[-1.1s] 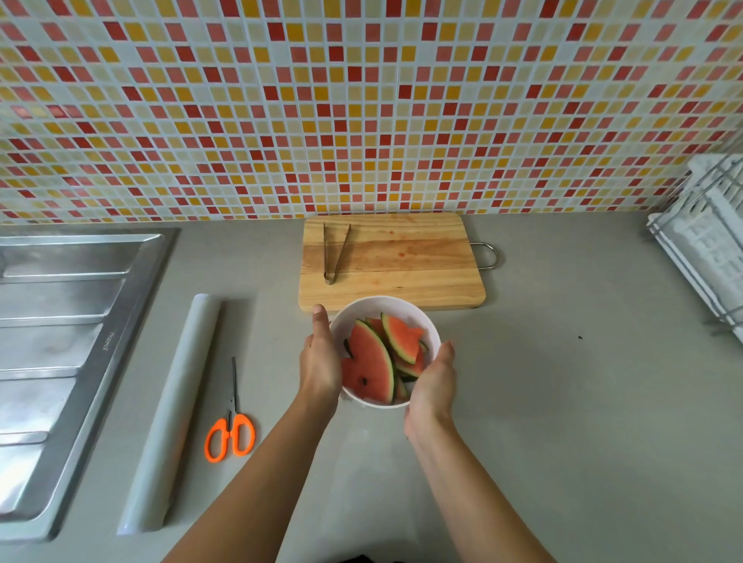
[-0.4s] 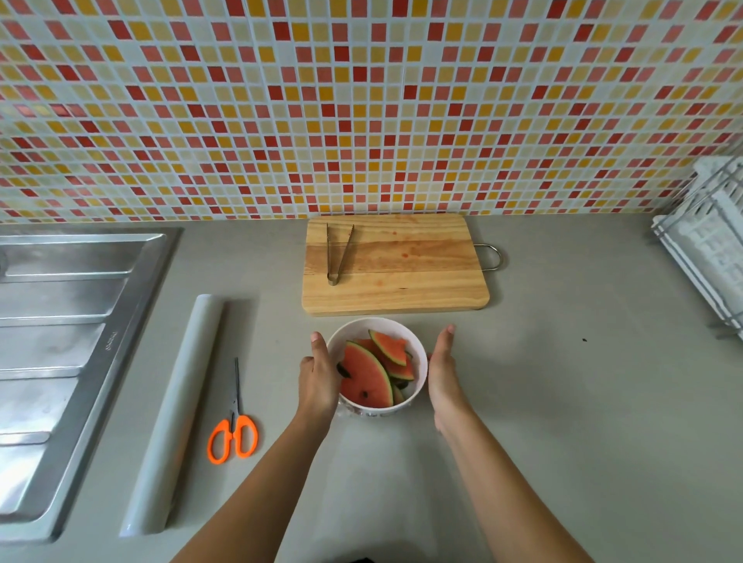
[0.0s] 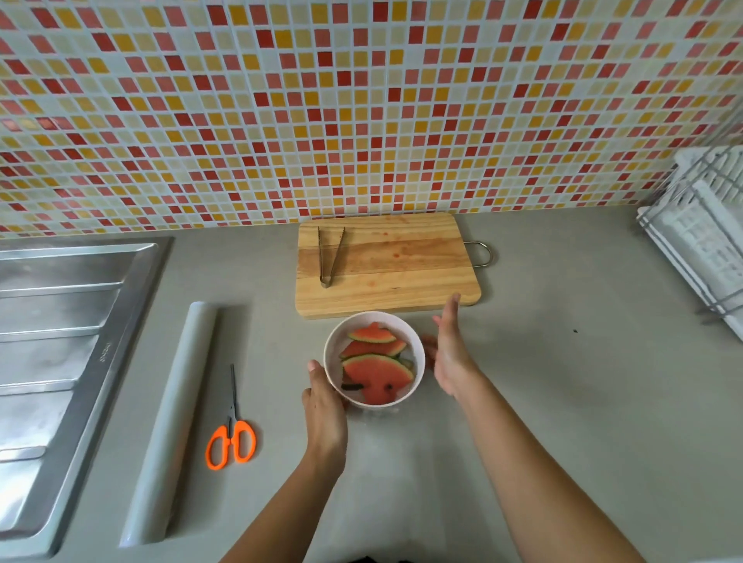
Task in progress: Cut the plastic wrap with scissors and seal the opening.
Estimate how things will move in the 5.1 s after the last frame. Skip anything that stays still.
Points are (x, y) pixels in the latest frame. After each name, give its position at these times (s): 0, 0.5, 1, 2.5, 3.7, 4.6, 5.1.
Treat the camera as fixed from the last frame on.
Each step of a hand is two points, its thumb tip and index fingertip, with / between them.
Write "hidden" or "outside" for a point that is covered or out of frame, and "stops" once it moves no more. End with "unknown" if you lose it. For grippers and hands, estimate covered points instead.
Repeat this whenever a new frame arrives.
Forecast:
white bowl of watermelon slices covered in plastic wrap: (374, 360) (385, 371) (385, 362) (385, 361) (387, 360) (379, 370) (380, 365)
left hand: (312, 366)/(345, 367) (311, 385)/(333, 388) (330, 341)/(353, 328) (333, 344)/(346, 328) (333, 338)/(352, 324) (299, 354)/(317, 336) (318, 337)/(354, 329)
right hand: (455, 290)/(434, 307) (488, 301)/(452, 289) (445, 315)/(415, 307) (453, 314)/(412, 341) (409, 323)/(422, 384) (450, 311)/(425, 314) (441, 316)/(399, 323)

